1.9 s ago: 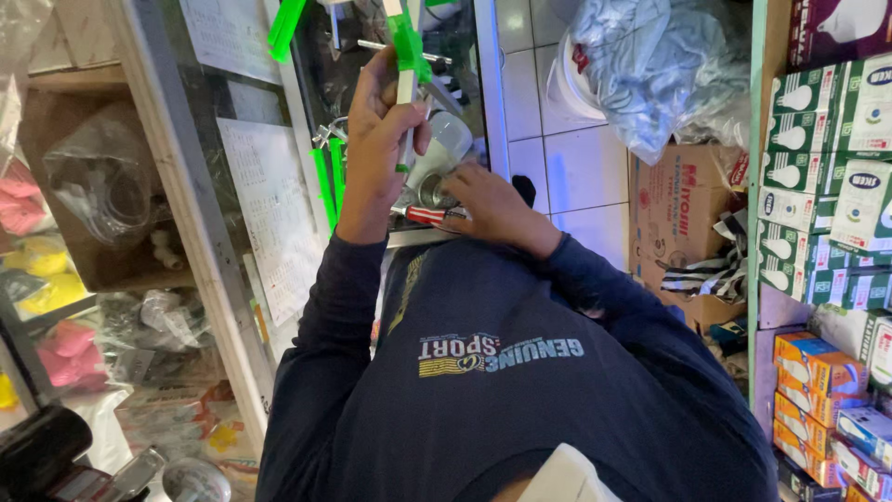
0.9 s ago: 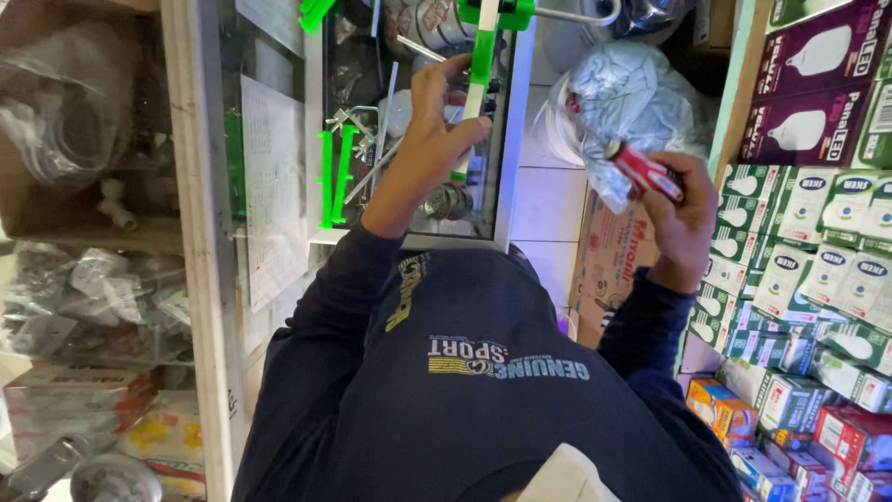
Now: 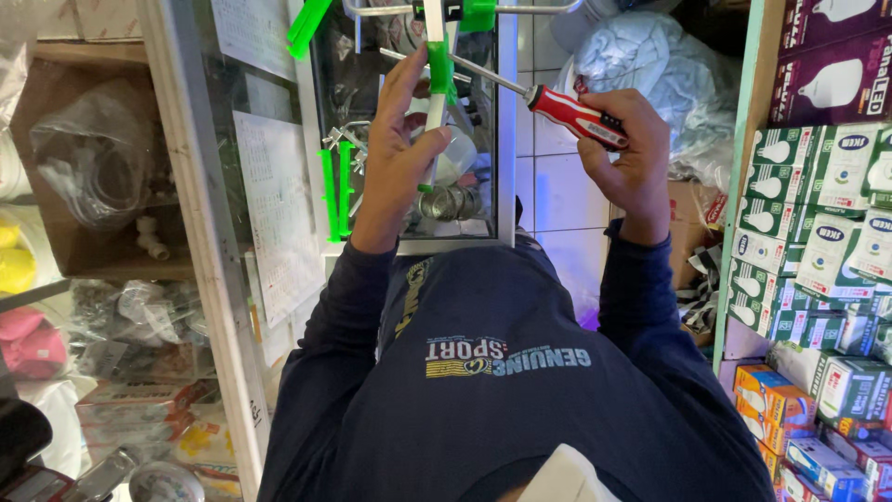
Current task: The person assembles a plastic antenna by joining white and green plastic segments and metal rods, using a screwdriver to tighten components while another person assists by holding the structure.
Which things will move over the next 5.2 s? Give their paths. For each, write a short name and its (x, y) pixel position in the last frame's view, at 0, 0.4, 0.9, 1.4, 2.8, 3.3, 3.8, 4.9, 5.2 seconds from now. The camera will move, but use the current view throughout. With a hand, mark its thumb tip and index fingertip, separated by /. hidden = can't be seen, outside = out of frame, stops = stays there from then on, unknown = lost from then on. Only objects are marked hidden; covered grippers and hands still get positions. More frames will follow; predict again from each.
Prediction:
flag-pattern screwdriver: (557, 107) (567, 97) (567, 99) (564, 101) (577, 77) (583, 114) (563, 129) (556, 128) (556, 120)
left hand: (445, 138)/(424, 54) (449, 142)/(422, 50) (449, 145)/(424, 52) (448, 147)/(424, 53) (450, 149)/(430, 55) (447, 146)/(418, 63) (445, 151)/(426, 74) stops
right hand: (586, 138)/(591, 101) (601, 128)/(604, 91) (602, 134)/(603, 92) (601, 134)/(598, 93) (646, 59)/(639, 58) (640, 122)/(631, 109) (617, 134)/(607, 120) (615, 108)/(591, 127) (599, 126)/(612, 112)

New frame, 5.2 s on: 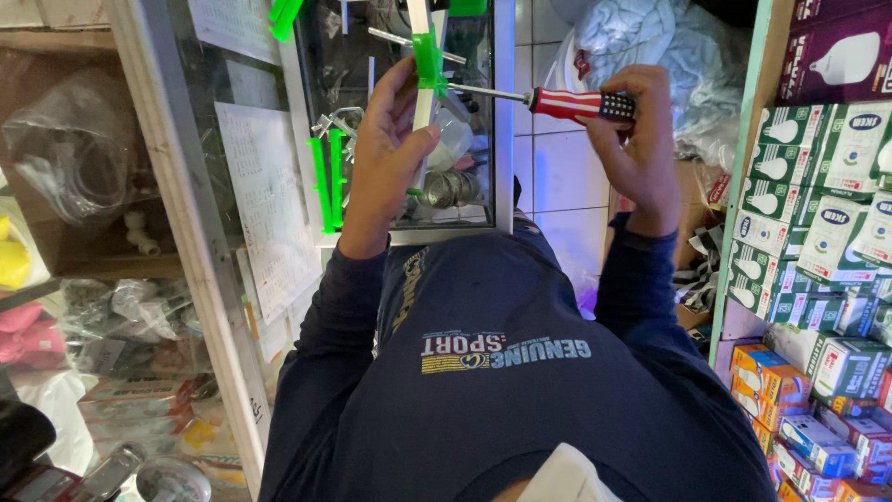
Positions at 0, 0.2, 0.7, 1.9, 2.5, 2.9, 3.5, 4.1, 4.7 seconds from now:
green and silver antenna: (428, 63) (429, 61) (431, 64) (430, 65) (429, 65) (429, 67) (429, 66) (433, 65) (453, 63)
flag-pattern screwdriver: (555, 103) (556, 100) (558, 100) (558, 98) (558, 99) (558, 100) (559, 108) (569, 105) (601, 110)
left hand: (433, 134)/(415, 56) (433, 138)/(416, 61) (435, 135)/(422, 61) (433, 137)/(419, 65) (433, 140)/(419, 64) (432, 137)/(419, 63) (433, 138)/(421, 68) (434, 135)/(423, 66) (452, 128)/(438, 58)
right hand: (600, 109)/(614, 94) (611, 105)/(621, 82) (620, 100)/(616, 80) (612, 96)/(618, 78) (609, 98)/(618, 80) (609, 132)/(629, 93) (608, 133)/(632, 97) (599, 109)/(618, 86) (620, 113)/(616, 92)

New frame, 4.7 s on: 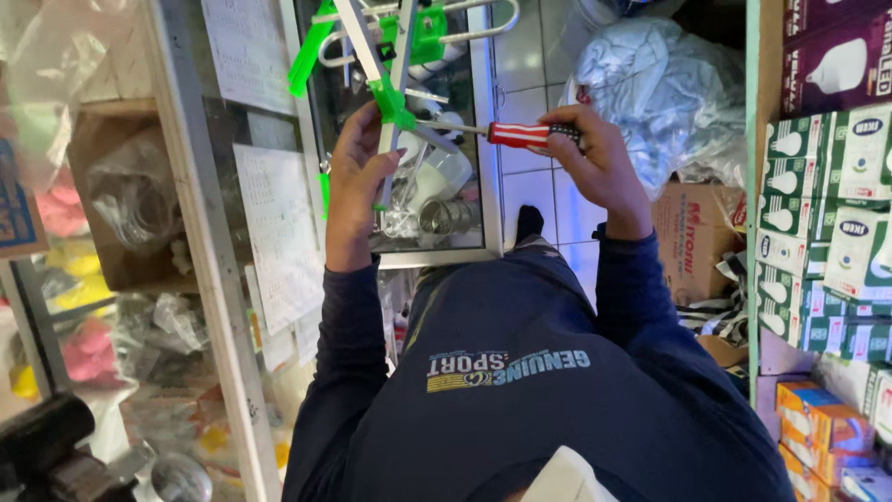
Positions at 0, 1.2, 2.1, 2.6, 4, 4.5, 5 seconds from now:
green and silver antenna: (392, 105) (404, 110) (411, 111) (393, 140) (375, 134) (359, 119) (351, 104)
flag-pattern screwdriver: (510, 134) (436, 227) (425, 225) stops
left hand: (393, 159)/(382, 101) (425, 165)/(396, 105) (448, 176)/(398, 110) (436, 207)/(384, 143) (384, 190)/(367, 121) (354, 174)/(348, 104) (342, 155)/(328, 79)
right hand: (552, 139)/(547, 120) (447, 247)/(438, 218) (413, 116)/(404, 77) (379, 160)/(372, 122) (388, 218)/(372, 199) (415, 244)/(404, 237) (417, 190)/(414, 153)

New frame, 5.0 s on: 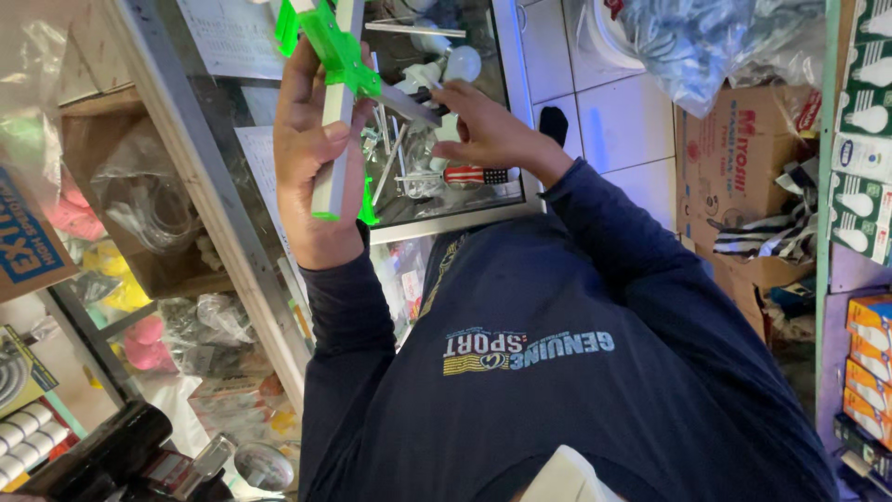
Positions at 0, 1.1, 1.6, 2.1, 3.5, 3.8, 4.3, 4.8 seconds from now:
green and silver antenna: (341, 59) (187, 58) (174, 64) (197, 81) (225, 87) (231, 89) (255, 95) (251, 102)
left hand: (339, 130)/(311, 29) (305, 120)/(336, 111) (299, 124)/(334, 117) (309, 133)/(343, 127) (321, 136)/(356, 131) (323, 135)/(354, 133) (339, 137)/(366, 133) (340, 138)/(369, 133)
right hand: (439, 146)/(431, 101) (452, 146)/(441, 123) (459, 154)/(435, 128) (477, 156)/(432, 131) (469, 142)/(476, 133) (472, 143)/(474, 137) (458, 141)/(470, 134) (458, 139)/(466, 132)

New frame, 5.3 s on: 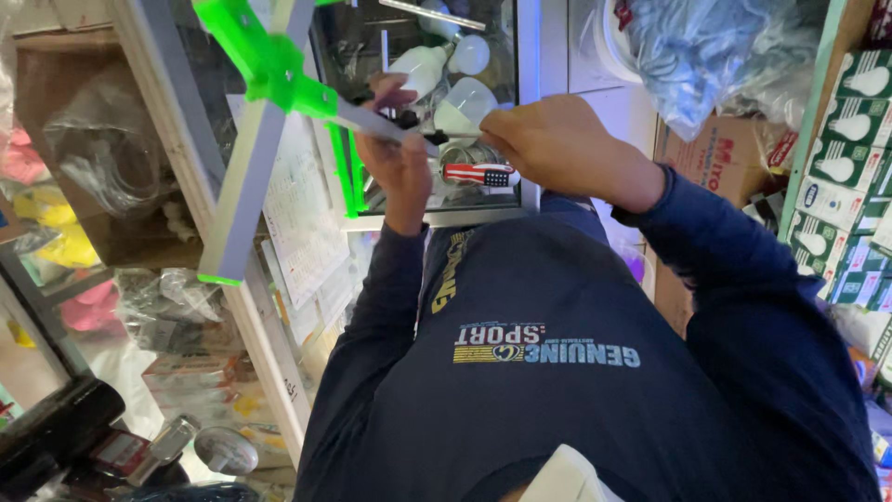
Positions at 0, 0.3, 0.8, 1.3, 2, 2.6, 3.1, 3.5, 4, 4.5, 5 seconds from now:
green and silver antenna: (276, 75) (243, 61) (241, 32) (208, 70) (214, 114) (365, 14) (616, 88) (698, 193) (618, 127) (535, 176) (480, 202)
thin metal rod: (471, 139) (466, 140) (460, 138) (454, 150) (455, 151) (511, 140) (493, 191) (341, 88) (377, 23) (349, 169) (321, 195)
left hand: (410, 137)/(386, 95) (407, 144)/(425, 137) (400, 137)/(410, 133) (371, 139)/(380, 124) (359, 166)/(385, 153) (451, 118)/(450, 109) (523, 141)/(474, 125) (501, 152)/(455, 135) (494, 256)/(474, 233) (370, 208)/(456, 200) (387, 279)/(435, 232)
right hand: (485, 143)/(498, 138) (480, 154)/(490, 144) (468, 148)/(480, 139) (484, 166)/(477, 152) (478, 136)/(457, 123) outside outside (853, 156)/outside (669, 106)/(672, 73) (585, 117)/(569, 90) (522, 136)/(483, 123)

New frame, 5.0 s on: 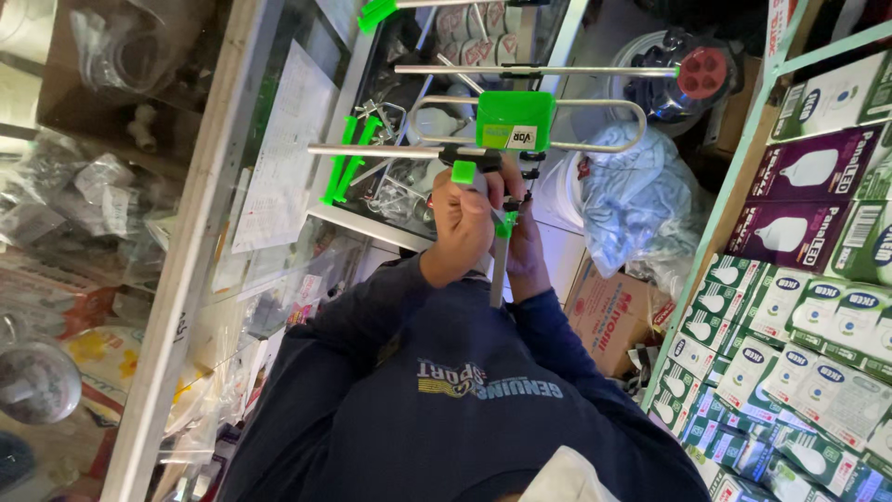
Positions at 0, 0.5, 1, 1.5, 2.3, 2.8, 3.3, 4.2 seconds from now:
green and silver antenna: (505, 220) (513, 227) (534, 235) (549, 221) (551, 234) (554, 232) (550, 247) (556, 255)
thin metal rod: (374, 151) (404, 146) (405, 131) (431, 110) (450, 174) (517, 167) (592, 161) (571, 188)
left hand: (476, 202)/(495, 205) (501, 175)/(508, 194) (542, 193)/(545, 184) (549, 166)/(554, 149) (590, 157)/(596, 148) (575, 177)/(590, 180) (520, 203)/(533, 223) (482, 227)/(514, 226)
right hand: (532, 201)/(503, 181) (598, 171)/(580, 128) (446, 141)/(446, 129) (480, 122)/(468, 96) (455, 182)/(480, 170) (674, 160)/(679, 98) (595, 170)/(596, 152) (597, 214)/(589, 180)

